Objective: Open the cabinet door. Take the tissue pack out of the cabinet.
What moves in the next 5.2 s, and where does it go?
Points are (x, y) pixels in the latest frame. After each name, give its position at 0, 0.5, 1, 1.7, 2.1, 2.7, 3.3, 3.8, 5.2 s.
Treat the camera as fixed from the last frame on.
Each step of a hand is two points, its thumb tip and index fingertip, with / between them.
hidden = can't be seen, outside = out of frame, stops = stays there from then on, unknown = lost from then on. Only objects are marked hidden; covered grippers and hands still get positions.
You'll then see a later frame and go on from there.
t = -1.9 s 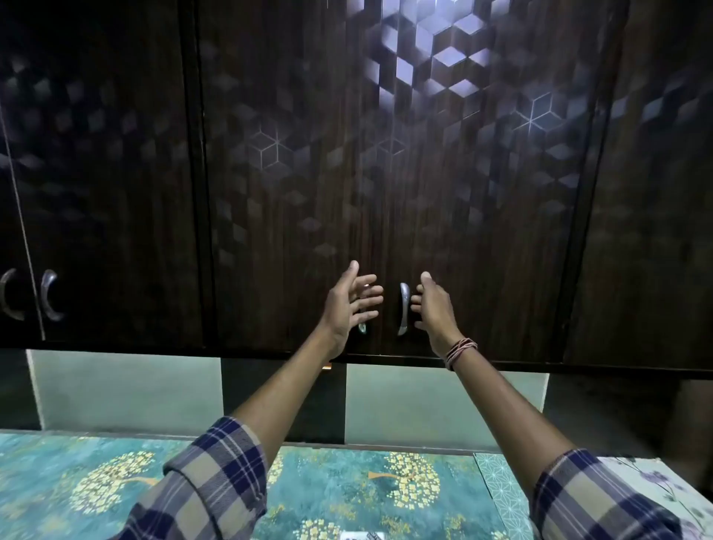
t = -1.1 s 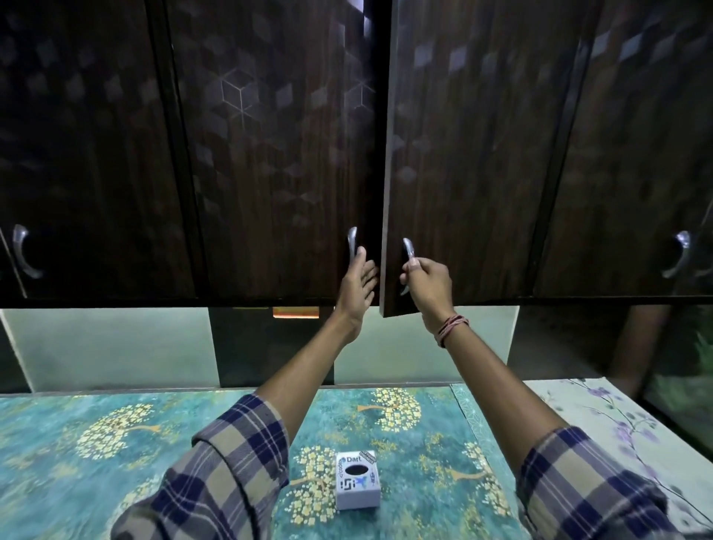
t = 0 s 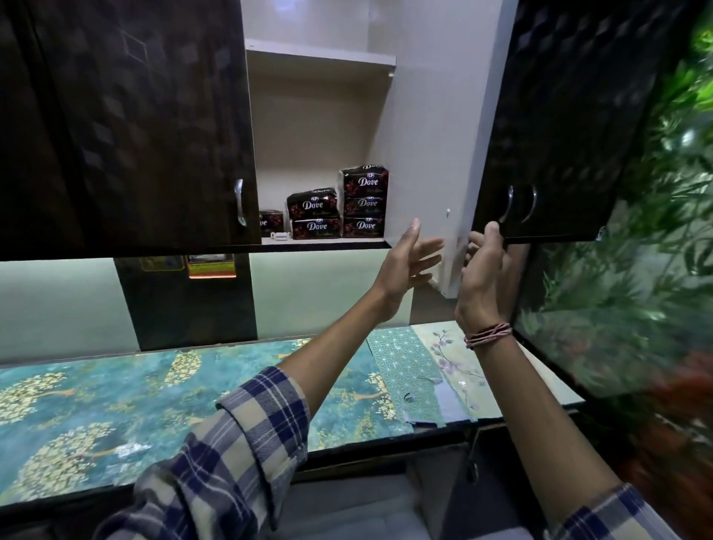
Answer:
dark wooden cabinet door: (448, 106) (413, 152) stops
dark wooden cabinet door: (156, 95) (156, 95) (145, 115) (139, 119) (80, 114) outside (21, 166) stops
black and clear Dove plastic wrapper: (271, 222) (271, 222) (271, 222) (271, 222) (271, 222) (271, 222) (271, 222) (271, 222) (234, 218)
left hand: (418, 222)/(443, 242) (232, 198)/(263, 212) (207, 189)/(235, 204) (161, 210)/(205, 218) (55, 250)/(91, 240) outside (173, 196)/(193, 200) (193, 176)/(217, 186) (173, 180)/(196, 190)
right hand: (493, 226)/(458, 235) (309, 201)/(286, 221) (253, 210)/(244, 215) (229, 229)/(219, 237) (161, 233)/(126, 252) (79, 248)/(36, 276) (250, 191)/(237, 212) (255, 188)/(258, 202) (234, 216)/(239, 218)

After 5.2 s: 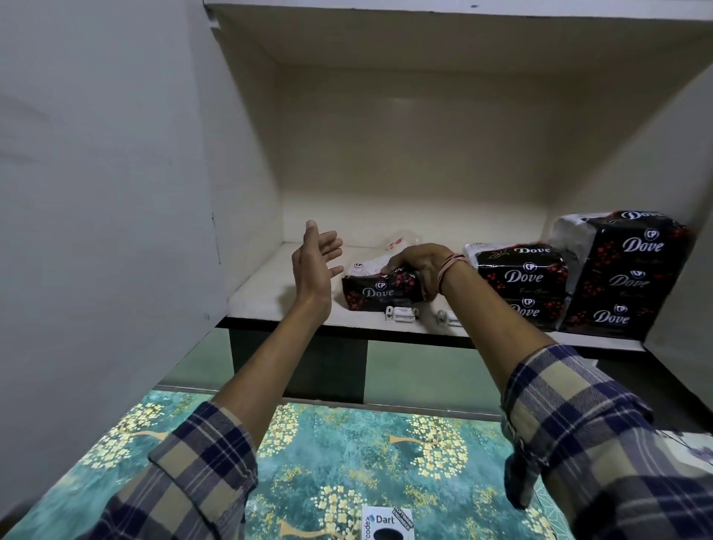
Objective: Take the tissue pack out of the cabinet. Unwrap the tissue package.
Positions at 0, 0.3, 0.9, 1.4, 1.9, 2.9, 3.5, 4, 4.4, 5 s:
black and clear Dove plastic wrapper: (383, 281) (386, 264) (410, 454) (363, 465) (330, 441) (348, 420) (339, 409) (322, 424) (334, 418) (334, 418)
stack of white tissues: (381, 273) (386, 254) (419, 457) (364, 458) (333, 444) (349, 445) (349, 449) (380, 440) (328, 462) (314, 485)
left hand: (312, 226)/(338, 237) (283, 232)/(314, 237) (277, 413)/(309, 401) (317, 478)/(325, 481) (325, 480)/(323, 481) (333, 468)/(332, 468) (321, 477)/(315, 472) (296, 503)/(286, 492) (291, 497)/(281, 501) (302, 531)/(308, 519)
right hand: (384, 279)/(394, 284) (387, 264)/(391, 263) (401, 436)/(404, 437) (373, 473)/(377, 476) (394, 457)/(392, 464) (353, 490)/(352, 503) (359, 498)/(359, 496) (397, 479)/(393, 474) (335, 505)/(333, 499) (317, 522)/(330, 530)

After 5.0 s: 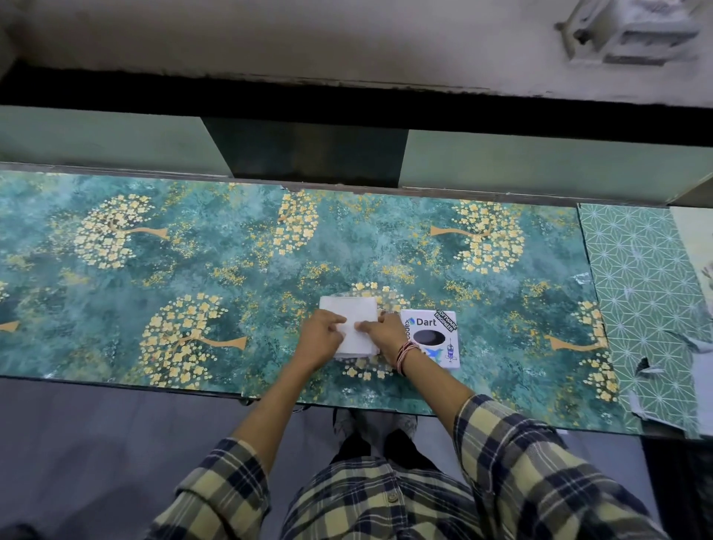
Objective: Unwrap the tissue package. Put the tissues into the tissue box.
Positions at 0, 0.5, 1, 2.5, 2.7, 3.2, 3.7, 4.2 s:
stack of white tissues: (349, 324) (355, 328) (367, 331) stops
white tissue box with stickers: (430, 338) (425, 339) (432, 319) (444, 315) (439, 326) (435, 335) stops
square grey tissue box lid: hidden hidden hidden (392, 300) (395, 307) (396, 316) (399, 294) (438, 275)
left hand: (338, 336)/(342, 323) (351, 337)/(351, 320) (378, 311)/(373, 306) (382, 287)/(399, 290) (389, 295)/(404, 299) (391, 305)/(403, 314) (379, 280)/(401, 287) (372, 276)/(381, 281)
right hand: (352, 326)/(366, 328) (398, 336)/(441, 311) (422, 309)/(444, 305) (469, 320)/(447, 318) (461, 336)/(448, 334) (452, 348)/(444, 342) (439, 304)/(437, 321) (457, 283)/(471, 291)

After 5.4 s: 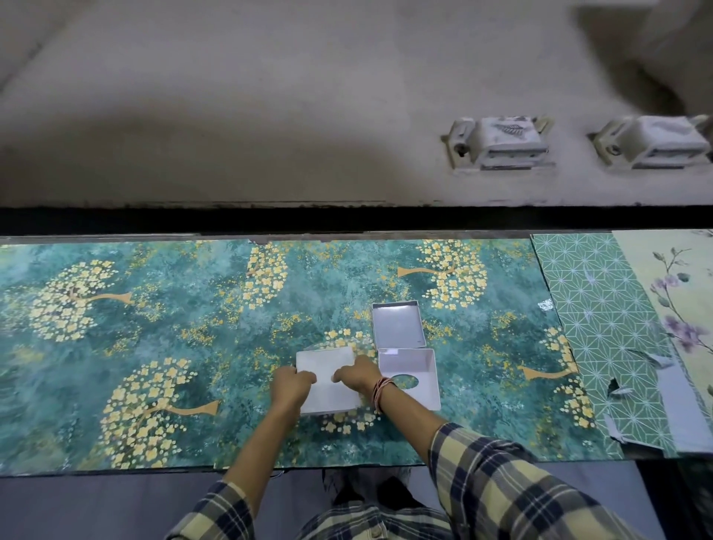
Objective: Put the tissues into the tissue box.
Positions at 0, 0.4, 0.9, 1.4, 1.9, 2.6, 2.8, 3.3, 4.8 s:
stack of white tissues: (328, 380) (329, 378) (327, 374) (346, 350) (381, 352) (415, 371) (418, 377) stops
left hand: (314, 380)/(300, 381) (316, 384)/(309, 385) (316, 391)/(301, 384) (320, 327)/(331, 343) (358, 336)/(358, 339) (384, 349)/(384, 346) (389, 360)/(393, 355) (392, 371)/(398, 369) (405, 397)/(397, 377)
right hand: (333, 376)/(345, 373) (320, 375)/(344, 367) (318, 373)/(342, 366) (347, 351)/(344, 347) (372, 336)/(372, 334) (409, 344)/(403, 348) (415, 344)/(412, 353) (422, 358)/(429, 362) (428, 393)/(425, 380)

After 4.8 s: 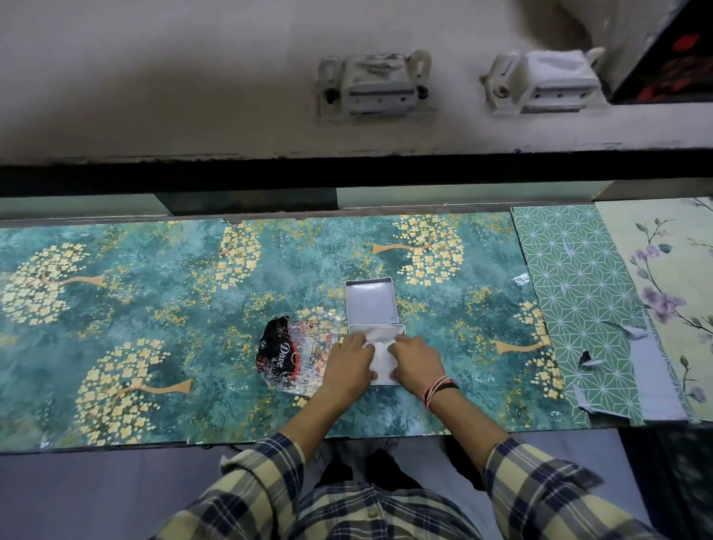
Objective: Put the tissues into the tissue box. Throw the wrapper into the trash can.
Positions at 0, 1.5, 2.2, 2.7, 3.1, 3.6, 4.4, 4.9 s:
stack of white tissues: (379, 354) (378, 356) hidden hidden hidden hidden hidden (377, 334)
white tissue box with stickers: (377, 356) (377, 356) (377, 356) (377, 356) (377, 360) (378, 360) (372, 340) (377, 339)
square grey tissue box lid: (371, 302) (377, 290) (381, 347) (378, 353) (378, 354) (377, 354) (354, 337) hidden
left hand: (373, 372)/(366, 353) (345, 297)/(357, 313) (355, 345)/(359, 338) (354, 347)/(352, 342) (354, 346)/(348, 344) (355, 346)/(357, 346) (368, 334)/(366, 328) (351, 324)/(364, 331)
right hand: (397, 368)/(395, 355) (404, 292)/(404, 290) (411, 346)/(407, 335) (403, 351)/(406, 339) (399, 355)/(408, 345) (403, 351)/(392, 337) (396, 309)/(387, 332) (395, 323)/(387, 324)

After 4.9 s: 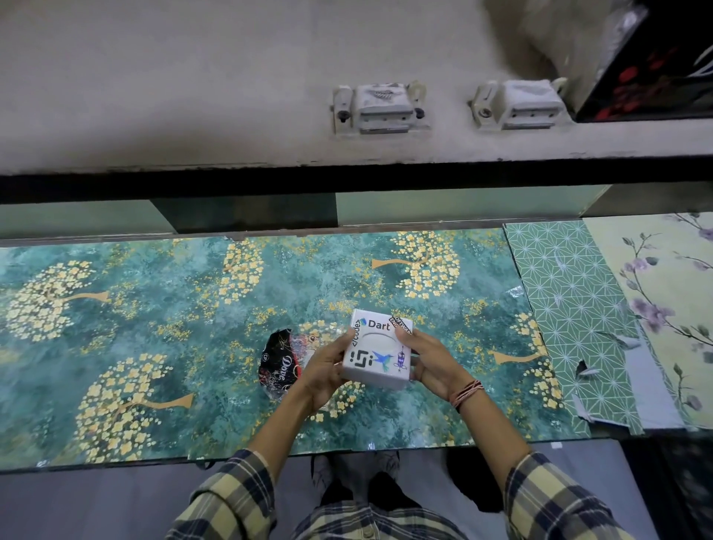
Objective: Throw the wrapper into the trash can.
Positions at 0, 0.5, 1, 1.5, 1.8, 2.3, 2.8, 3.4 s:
black and clear Dove plastic wrapper: (291, 363) (291, 363) (291, 363) (289, 330) (347, 336) (430, 439) outside (499, 527)
stack of white tissues: (378, 344) (378, 356) (374, 361) stops
white tissue box with stickers: (379, 349) (378, 357) (374, 360) stops
left hand: (353, 334)/(365, 341) (356, 354)/(364, 369) (350, 351)/(349, 360) (254, 333)/(257, 318) (321, 344)/(339, 340) (424, 436)/(435, 408) outside (473, 487)/(476, 487)
right hand: (396, 332)/(388, 334) (390, 342)/(387, 349) (385, 341)/(390, 341) (366, 327)/(369, 326) (369, 320)/(356, 330) (447, 442)/(445, 437) outside (510, 536)/(506, 531)

